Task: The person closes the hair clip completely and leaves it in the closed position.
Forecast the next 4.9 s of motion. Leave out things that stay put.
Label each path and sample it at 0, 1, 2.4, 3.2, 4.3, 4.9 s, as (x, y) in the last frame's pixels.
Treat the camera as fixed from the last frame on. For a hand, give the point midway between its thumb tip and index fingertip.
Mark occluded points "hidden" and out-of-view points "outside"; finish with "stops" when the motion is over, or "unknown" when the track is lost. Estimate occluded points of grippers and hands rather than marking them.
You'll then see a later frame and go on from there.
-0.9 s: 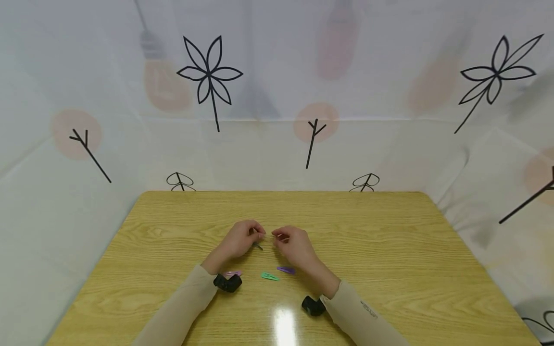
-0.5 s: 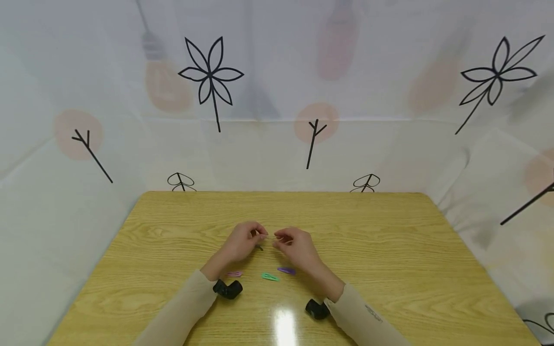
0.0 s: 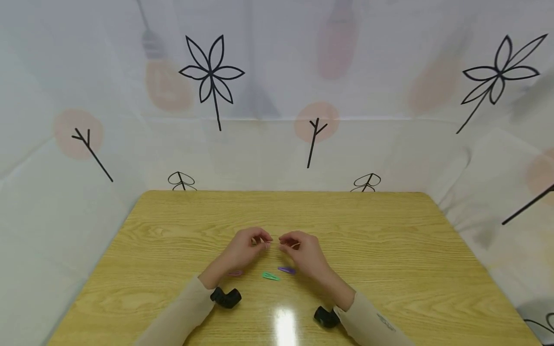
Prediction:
peach snap hair clip: (275, 243) (276, 251) (276, 252) (275, 253) (274, 257) (273, 263)
left hand: (278, 244) (282, 254) (281, 254) (280, 256) (278, 258) (278, 265)
right hand: (287, 245) (287, 254) (287, 254) (287, 255) (286, 258) (283, 264)

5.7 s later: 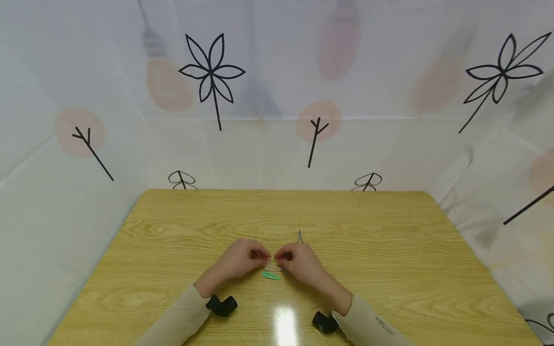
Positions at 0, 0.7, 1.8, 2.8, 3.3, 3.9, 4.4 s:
left hand: (276, 262) (264, 244) (257, 244) (261, 241) (263, 242) stops
right hand: (283, 263) (278, 250) (267, 248) (270, 245) (272, 242) stops

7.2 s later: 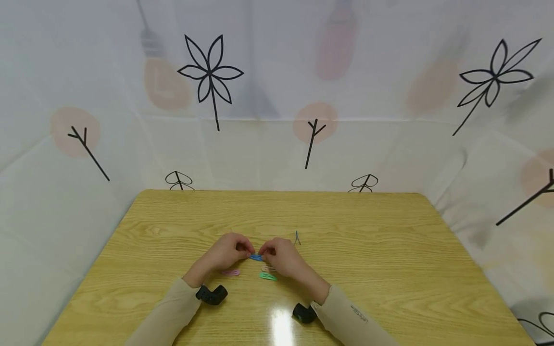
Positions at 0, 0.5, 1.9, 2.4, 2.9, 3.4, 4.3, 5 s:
light blue snap hair clip: (297, 237) (297, 237) (297, 237) (296, 237) (295, 241) (294, 240) (287, 236) (283, 241)
left hand: (260, 254) (261, 252) (285, 241) (298, 243) (296, 245) (298, 246) (292, 239) (287, 243)
right hand: (268, 257) (270, 255) (305, 235) (307, 234) (306, 240) (305, 241) (299, 239) (294, 243)

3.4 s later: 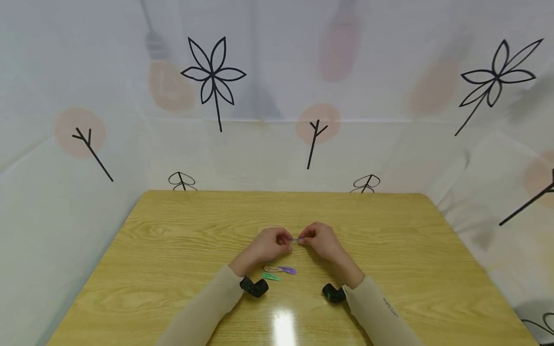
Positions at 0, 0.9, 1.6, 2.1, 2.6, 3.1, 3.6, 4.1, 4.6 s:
light blue snap hair clip: (296, 240) (289, 236) (285, 241) (283, 239) (282, 237) (284, 235) (284, 235) (284, 238) (282, 246)
left hand: (300, 246) (294, 239) (289, 243) (287, 241) (286, 239) (287, 238) (288, 238) (291, 241) (287, 247)
right hand: (308, 241) (301, 239) (296, 243) (295, 243) (293, 241) (294, 239) (295, 238) (294, 240) (293, 247)

